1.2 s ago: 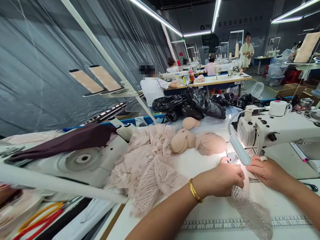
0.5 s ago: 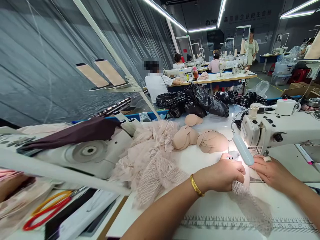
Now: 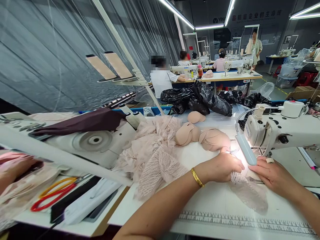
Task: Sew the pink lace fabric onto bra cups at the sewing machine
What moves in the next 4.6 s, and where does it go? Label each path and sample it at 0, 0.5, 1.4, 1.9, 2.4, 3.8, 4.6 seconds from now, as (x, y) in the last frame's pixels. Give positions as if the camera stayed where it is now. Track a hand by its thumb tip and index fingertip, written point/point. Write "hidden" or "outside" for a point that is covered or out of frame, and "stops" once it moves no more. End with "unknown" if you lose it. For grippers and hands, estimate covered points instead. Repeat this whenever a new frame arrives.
pink lace fabric with bra cup: (246, 187) (244, 182) (252, 176) (251, 172) (246, 171) (252, 171) (252, 173)
right hand: (257, 170)/(248, 172) (255, 182)/(250, 188) (261, 166)/(256, 167) (262, 164)/(254, 161) (258, 167)/(249, 170) (264, 163)/(256, 162) (261, 169)/(253, 173)

